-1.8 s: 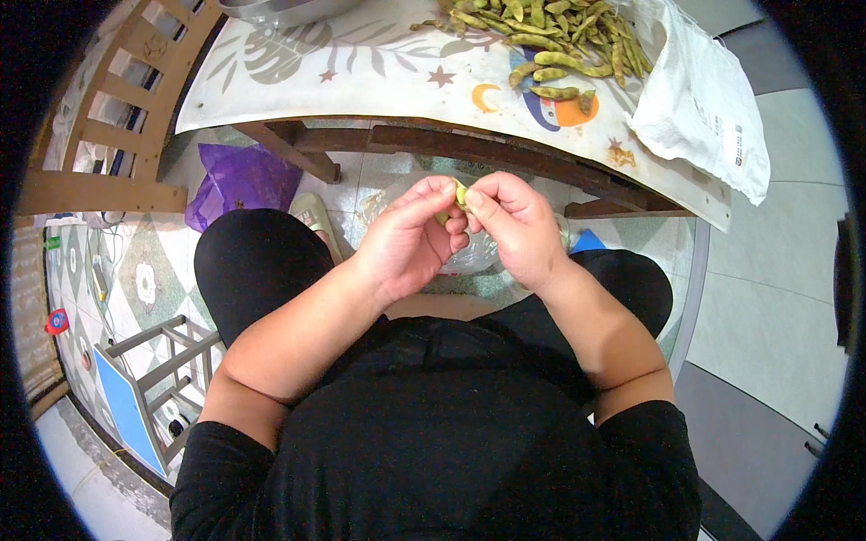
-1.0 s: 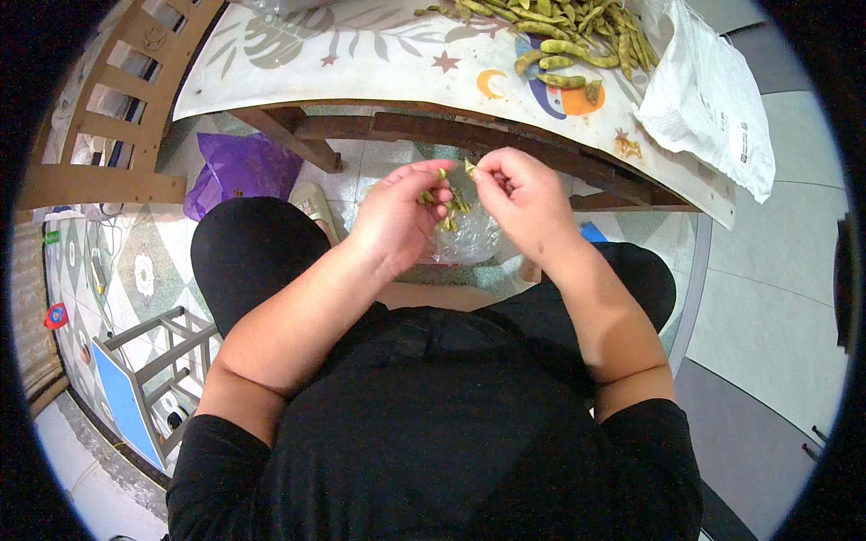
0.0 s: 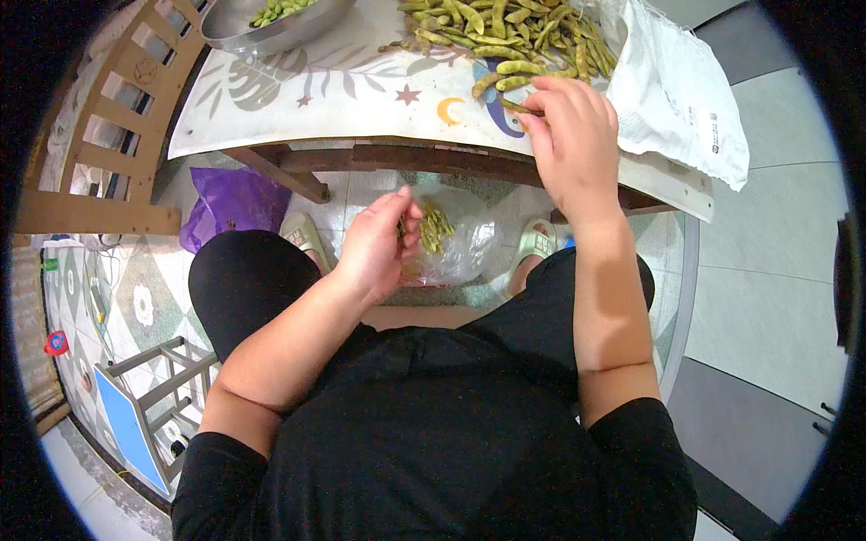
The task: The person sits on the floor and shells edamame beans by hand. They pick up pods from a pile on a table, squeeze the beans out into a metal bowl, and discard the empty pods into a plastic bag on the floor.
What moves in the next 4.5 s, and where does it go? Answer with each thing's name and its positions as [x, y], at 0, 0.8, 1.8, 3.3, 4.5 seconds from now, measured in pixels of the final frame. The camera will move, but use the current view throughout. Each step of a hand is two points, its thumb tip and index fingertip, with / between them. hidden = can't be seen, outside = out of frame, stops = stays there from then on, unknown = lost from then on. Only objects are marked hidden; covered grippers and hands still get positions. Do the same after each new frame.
green edamame pod: [521, 108] [418, 209] [425, 211] [426, 196] [426, 199]
left hand: [405, 194]/[411, 213] [417, 201]/[415, 202] [421, 206]/[421, 207] [418, 200]/[427, 194] [417, 200]/[427, 198]
right hand: [530, 118]/[537, 105] [424, 210]/[416, 232] [429, 213]/[413, 234] [433, 210]/[435, 201] [434, 192]/[428, 192]

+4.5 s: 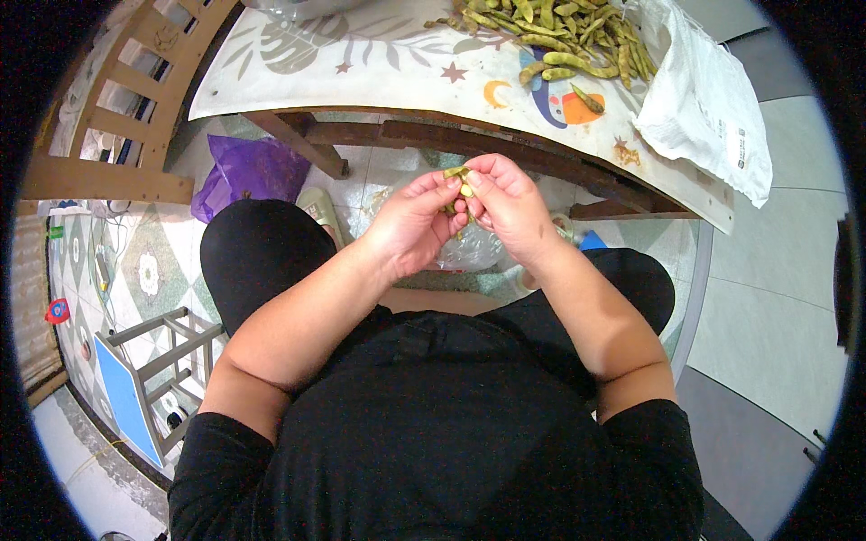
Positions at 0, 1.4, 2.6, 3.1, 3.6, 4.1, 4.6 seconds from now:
green edamame pod: [461, 180] [473, 209] hidden hidden hidden hidden hidden
yellowish edamame pod: hidden [482, 20] [503, 41] [483, 179] [463, 197] [475, 202] [474, 200]
left hand: [452, 181]/[462, 179] outside [474, 49]/[474, 32] [474, 188]/[471, 171] [465, 194]/[464, 179] [454, 174]/[459, 178] [458, 181]/[467, 175]
right hand: [471, 174]/[464, 173] [476, 221]/[475, 201] [512, 177]/[499, 172] [509, 182]/[505, 179] [473, 204]/[470, 206] [482, 190]/[479, 202] [480, 187]/[476, 197]

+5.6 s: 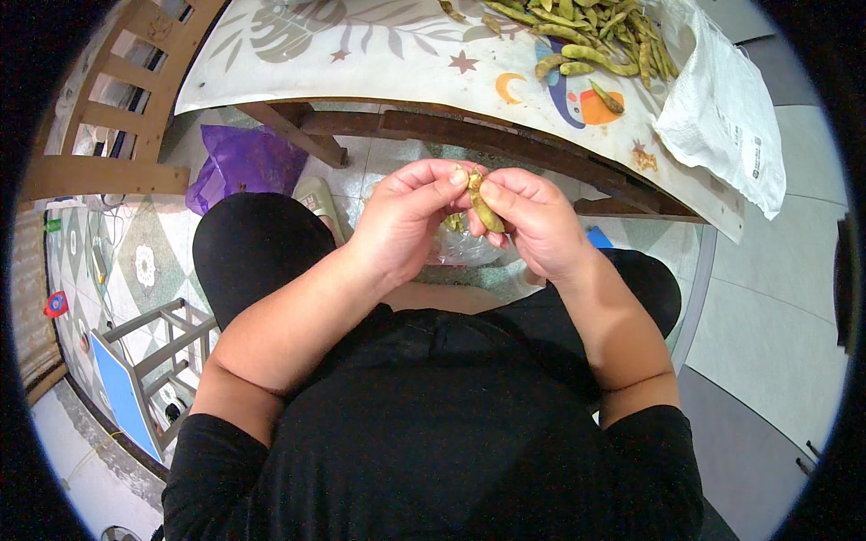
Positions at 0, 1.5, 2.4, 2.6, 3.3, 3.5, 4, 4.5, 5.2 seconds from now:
yellowish edamame pod: [483, 206] [519, 172] [483, 196] [476, 200] [476, 199] [482, 192] stops
left hand: [460, 172]/[475, 170] [494, 214]/[488, 213] [477, 188]/[479, 183] [472, 186]/[473, 186] [461, 182]/[474, 184] [466, 184]/[478, 184] [470, 192]/[481, 183] [477, 200]/[480, 203] [467, 193]/[483, 196]
right hand: [486, 183]/[472, 204] [524, 165]/[505, 175] [492, 190]/[480, 199] [486, 203]/[475, 207] [490, 202]/[486, 207] [493, 195]/[493, 198] [490, 188]/[480, 190] [490, 188]/[474, 180] [487, 203]/[477, 163]

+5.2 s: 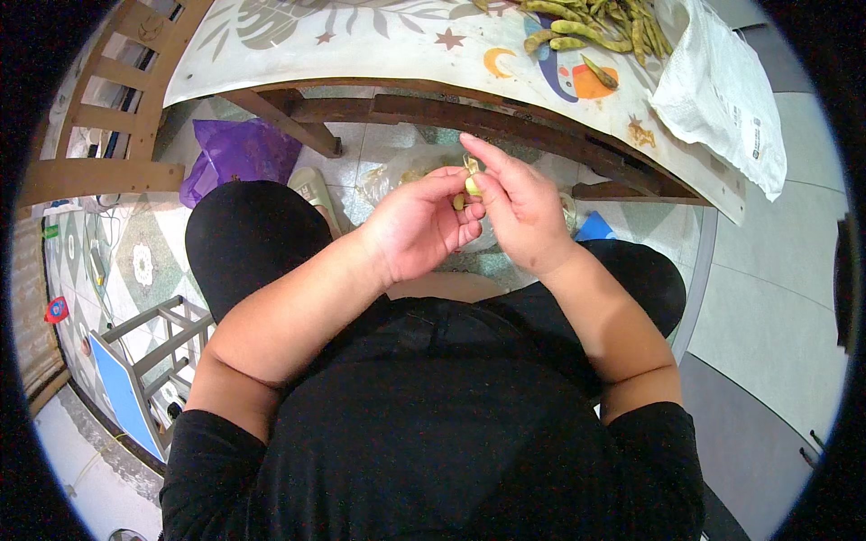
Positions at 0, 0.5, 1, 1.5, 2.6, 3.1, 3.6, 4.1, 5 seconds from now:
curved edamame pod: [537, 38] [537, 38] [537, 38] [537, 38] [475, 188] [484, 177] [476, 170] [479, 174] [462, 181]
left hand: [460, 172]/[476, 176] [456, 173]/[474, 179] [464, 176]/[464, 181] [462, 191]/[449, 191] [467, 200]/[462, 186] [480, 190]/[483, 168] [465, 174]/[465, 162] [468, 170]/[466, 174] [459, 161]/[463, 170]
right hand: [480, 182]/[468, 140] [478, 187]/[467, 141] [486, 181]/[486, 152] [523, 161]/[528, 157] [486, 193]/[493, 185] [502, 173]/[478, 187] [486, 191]/[471, 178] [481, 190]/[475, 202] [476, 191]/[479, 192]

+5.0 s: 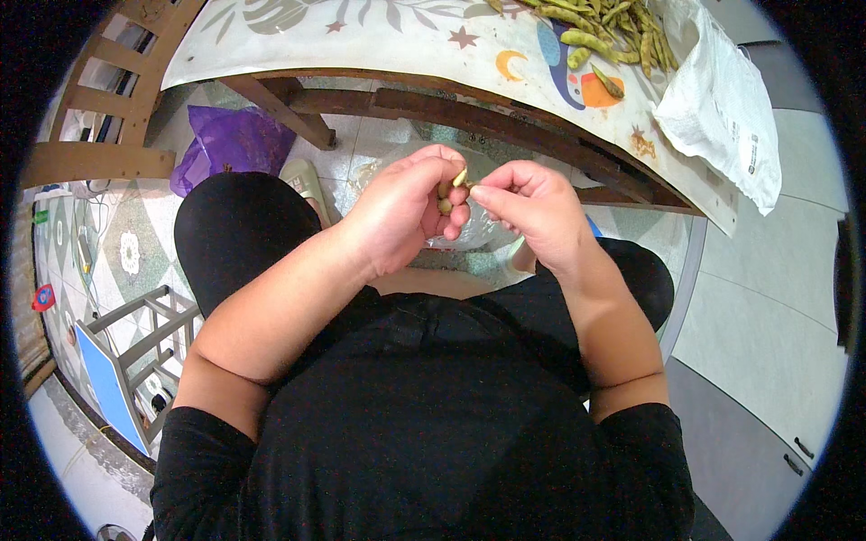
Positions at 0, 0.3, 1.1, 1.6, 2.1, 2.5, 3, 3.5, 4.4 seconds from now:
curved edamame pod: [464, 181] [476, 175] [476, 175] [489, 151] [478, 158] [473, 159] [478, 164] [481, 168] hidden
handful of shelled beans: [444, 200] [443, 195] [453, 189] [434, 174] hidden hidden hidden [446, 172] hidden
left hand: [462, 161]/[465, 171] [460, 157]/[465, 160] [457, 158]/[473, 161] [435, 142]/[453, 150] [461, 161]/[478, 167] [461, 164]/[465, 172] [466, 166]/[465, 172] [467, 167]/[470, 170] [451, 210]/[447, 206]
right hand: [477, 191]/[479, 192] [485, 186]/[486, 184] [484, 188]/[484, 188] [497, 176]/[488, 172] [490, 178]/[482, 196] [487, 177]/[474, 200] [484, 188]/[480, 203] [485, 186]/[484, 207] [428, 254]/[409, 223]

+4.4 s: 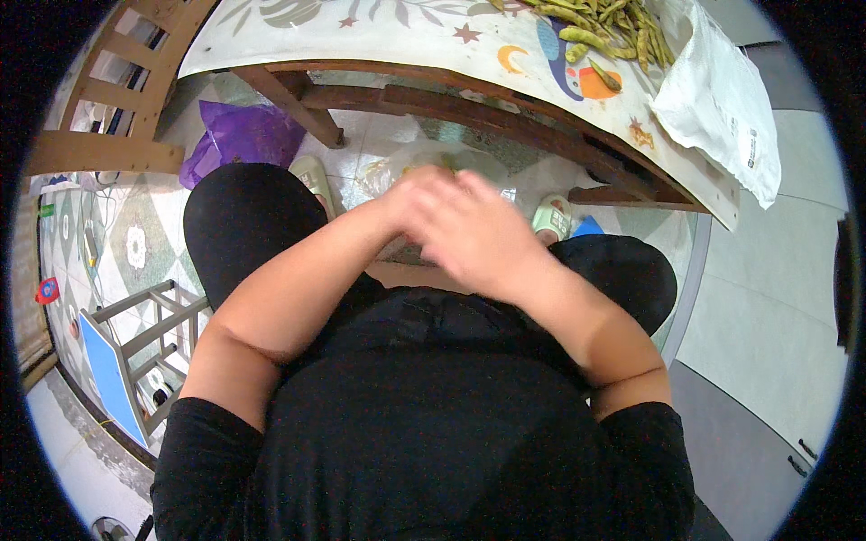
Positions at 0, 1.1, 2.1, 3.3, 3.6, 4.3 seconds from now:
long green edamame pod: [583, 37] [543, 145] [485, 190] [483, 186] [489, 179] [486, 164]
left hand: [457, 204]/[453, 200] [490, 168]/[495, 147] [477, 172]/[473, 165] [479, 154]/[477, 163] [478, 156]/[476, 157] [482, 161]/[477, 167]
right hand: [435, 241]/[416, 210] [531, 134]/[529, 127] [485, 182]/[473, 191] [484, 166]/[488, 175] [488, 165]/[484, 175] [498, 154]/[496, 158]

